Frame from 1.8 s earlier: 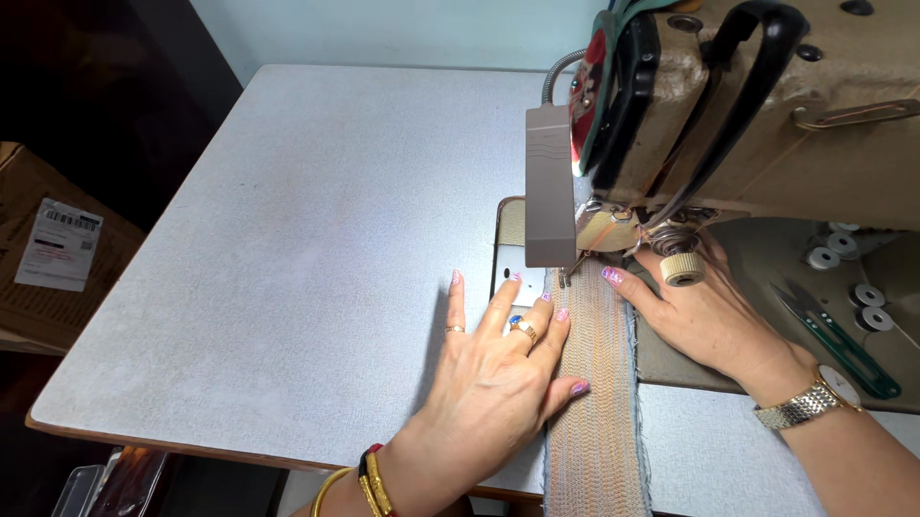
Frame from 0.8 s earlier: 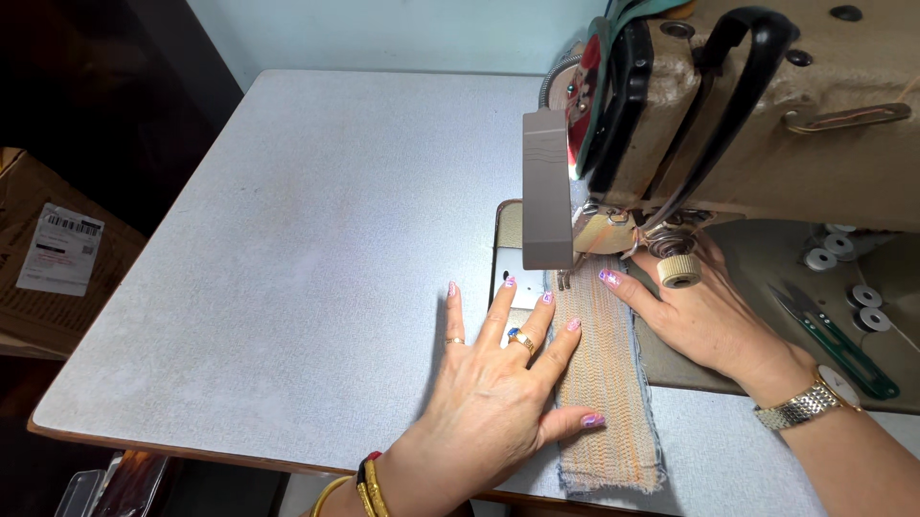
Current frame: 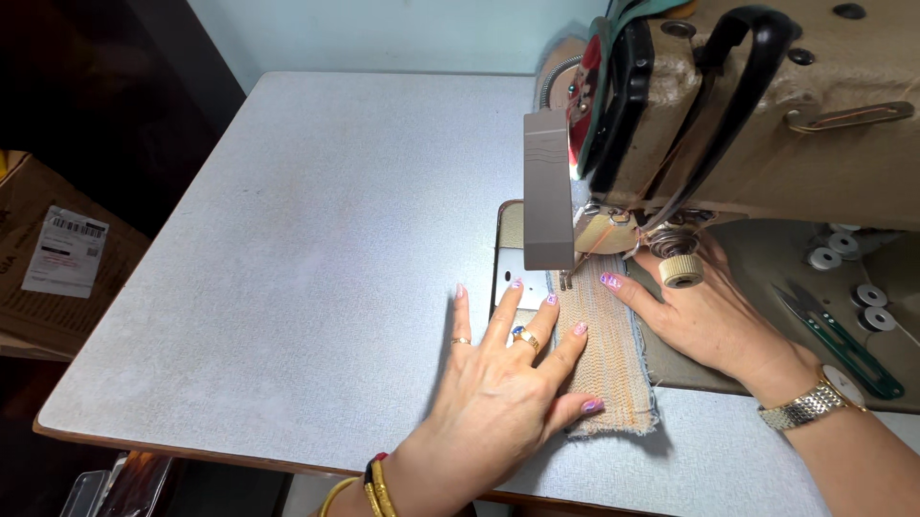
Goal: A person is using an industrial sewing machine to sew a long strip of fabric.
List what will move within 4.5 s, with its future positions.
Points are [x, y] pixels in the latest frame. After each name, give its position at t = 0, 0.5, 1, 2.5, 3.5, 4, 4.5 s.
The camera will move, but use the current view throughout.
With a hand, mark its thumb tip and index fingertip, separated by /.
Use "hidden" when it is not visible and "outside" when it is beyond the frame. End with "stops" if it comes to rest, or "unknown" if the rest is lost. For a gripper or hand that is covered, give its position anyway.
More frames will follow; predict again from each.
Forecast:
long woven fabric strip with frayed blue edges: [595, 304] [596, 295] [598, 292] [595, 283] [588, 275] [411, 216] [479, 425]
left hand: [600, 411]/[581, 333] [599, 393]/[583, 322] [599, 394]/[585, 326] [574, 334]/[566, 314] [552, 223]/[567, 194] [491, 270]/[467, 273] [509, 403]/[490, 369]
right hand: [609, 286]/[619, 269] [615, 285]/[615, 261] [615, 285]/[612, 248] [614, 288]/[616, 249] [604, 310]/[615, 252] [618, 292]/[607, 257] [617, 286]/[598, 267]

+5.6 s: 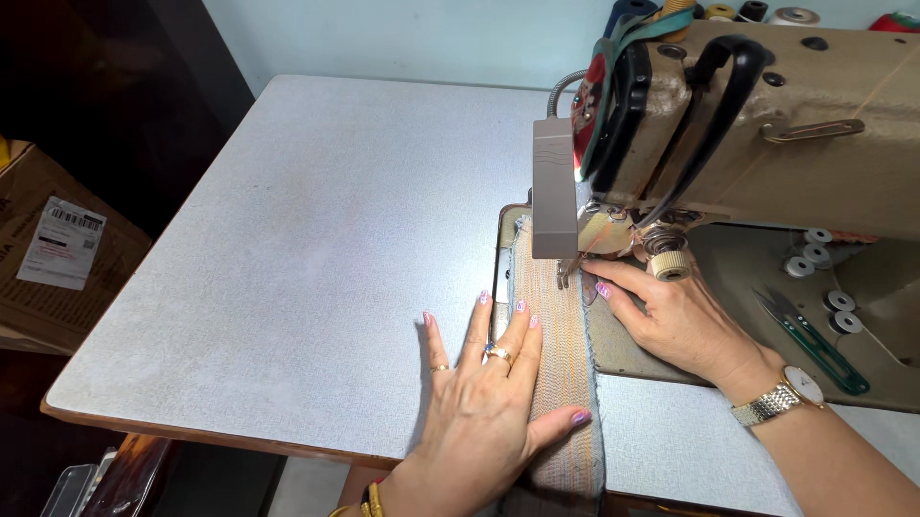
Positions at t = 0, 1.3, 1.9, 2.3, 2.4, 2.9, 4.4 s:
long woven fabric strip with frayed blue edges: [561, 388] [551, 385] [554, 361] [554, 344] [553, 338] [562, 328] [561, 314]
left hand: [588, 418]/[537, 324] [581, 370]/[538, 262] [582, 332]/[540, 254] [592, 311]/[540, 232] [592, 306]/[535, 224] [586, 373]/[544, 302] [592, 367]/[546, 269]

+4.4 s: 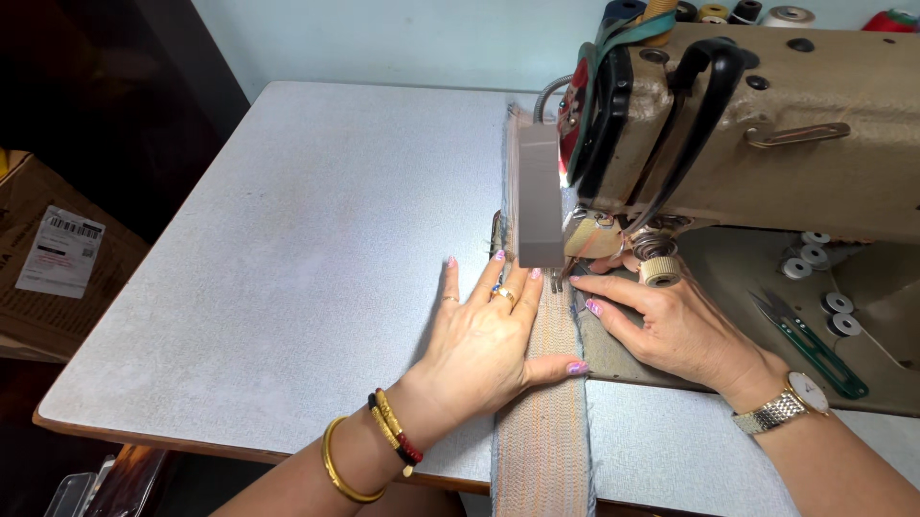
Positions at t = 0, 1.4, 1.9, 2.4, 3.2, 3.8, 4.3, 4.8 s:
long woven fabric strip with frayed blue edges: [552, 319] [547, 301] [539, 280] [541, 276] [537, 272] [540, 269] [539, 234] [533, 210]
left hand: [583, 372]/[537, 273] [580, 437]/[527, 313] [587, 404]/[531, 299] [577, 379]/[534, 297] [560, 354]/[544, 349] [541, 328]/[539, 317] [540, 308]/[543, 290] [530, 253]/[521, 266]
right hand: [597, 305]/[571, 281] [595, 312]/[569, 305] [600, 309]/[571, 299] [601, 307]/[572, 297] [601, 308]/[572, 298] [597, 322]/[566, 318] [597, 321]/[566, 311] [595, 314]/[571, 299]

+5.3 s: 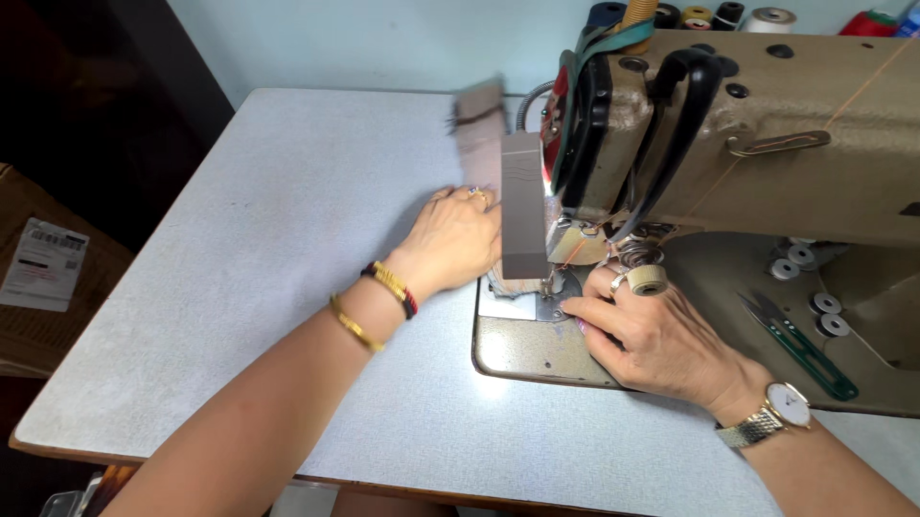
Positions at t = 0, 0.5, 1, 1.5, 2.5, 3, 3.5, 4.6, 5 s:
long woven fabric strip with frayed blue edges: [483, 165] [356, 317] [572, 401] [592, 408] [584, 398] [585, 394] [585, 390] [587, 389] [585, 378]
left hand: [506, 233]/[501, 214] [489, 366]/[445, 362] [562, 487]/[525, 456] [577, 484]/[569, 445] [561, 441]/[557, 386] [563, 425]/[556, 358] [564, 405]/[556, 333] [569, 396]/[561, 352] [566, 387]/[555, 355]
right hand: [588, 322]/[574, 317] [563, 350]/[547, 334] [606, 317]/[597, 302] [609, 309]/[596, 292] [599, 303]/[583, 270] [595, 304]/[583, 267] [593, 304]/[578, 263] [593, 304]/[583, 264] [594, 306]/[586, 265]

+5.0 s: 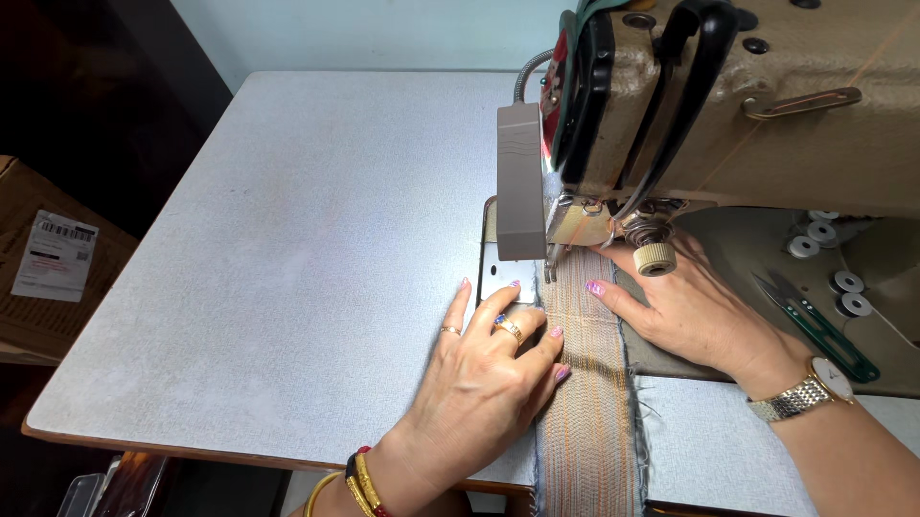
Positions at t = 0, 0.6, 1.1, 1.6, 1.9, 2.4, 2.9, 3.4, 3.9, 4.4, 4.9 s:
long woven fabric strip with frayed blue edges: [586, 362] [583, 352] [580, 352] [579, 351] [582, 347] [581, 341] [581, 332] [583, 315] [581, 302] [576, 286] [574, 278]
left hand: [566, 372]/[555, 339] [568, 373]/[551, 343] [565, 371]/[547, 312] [565, 406]/[556, 332] [577, 415]/[557, 332] [570, 395]/[556, 324] [575, 426]/[559, 335] [569, 401]/[558, 333] [581, 409]/[561, 330] [577, 388]/[556, 355] [569, 387]/[545, 361]

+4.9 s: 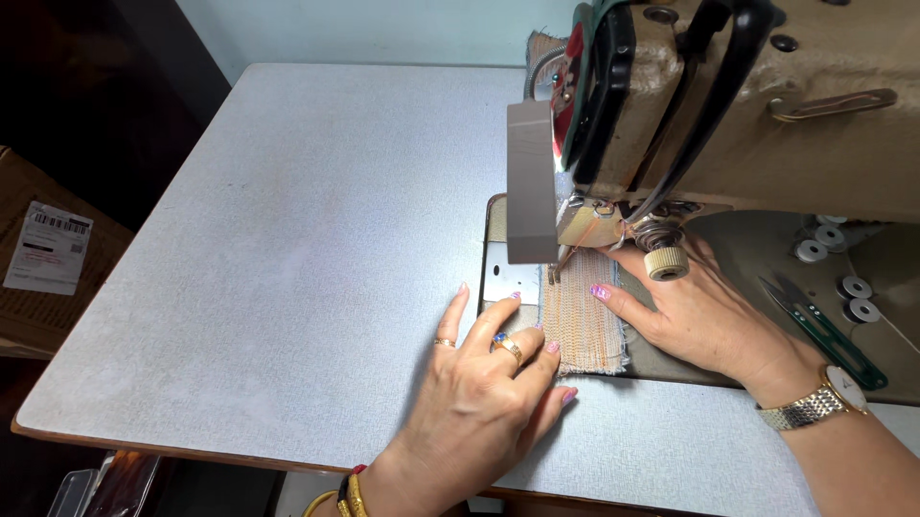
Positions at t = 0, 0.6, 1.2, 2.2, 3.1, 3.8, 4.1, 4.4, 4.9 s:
long woven fabric strip with frayed blue edges: [579, 280] [578, 273] [579, 263] [443, 137] [475, 408] [528, 407] [525, 396] [527, 383] [540, 371]
left hand: [575, 392]/[549, 365] [581, 401]/[552, 319] [569, 381]/[551, 295] [503, 212]/[470, 210] [537, 391]/[512, 288] [581, 373]/[514, 276] [578, 354]/[515, 261] [577, 321]/[512, 234] [579, 434]/[517, 302]
right hand: [603, 292]/[590, 248] [600, 289]/[584, 246] [597, 296]/[586, 248] [611, 273]/[591, 253] [601, 295]/[568, 279] [603, 289]/[579, 275] [607, 287]/[581, 275] stops

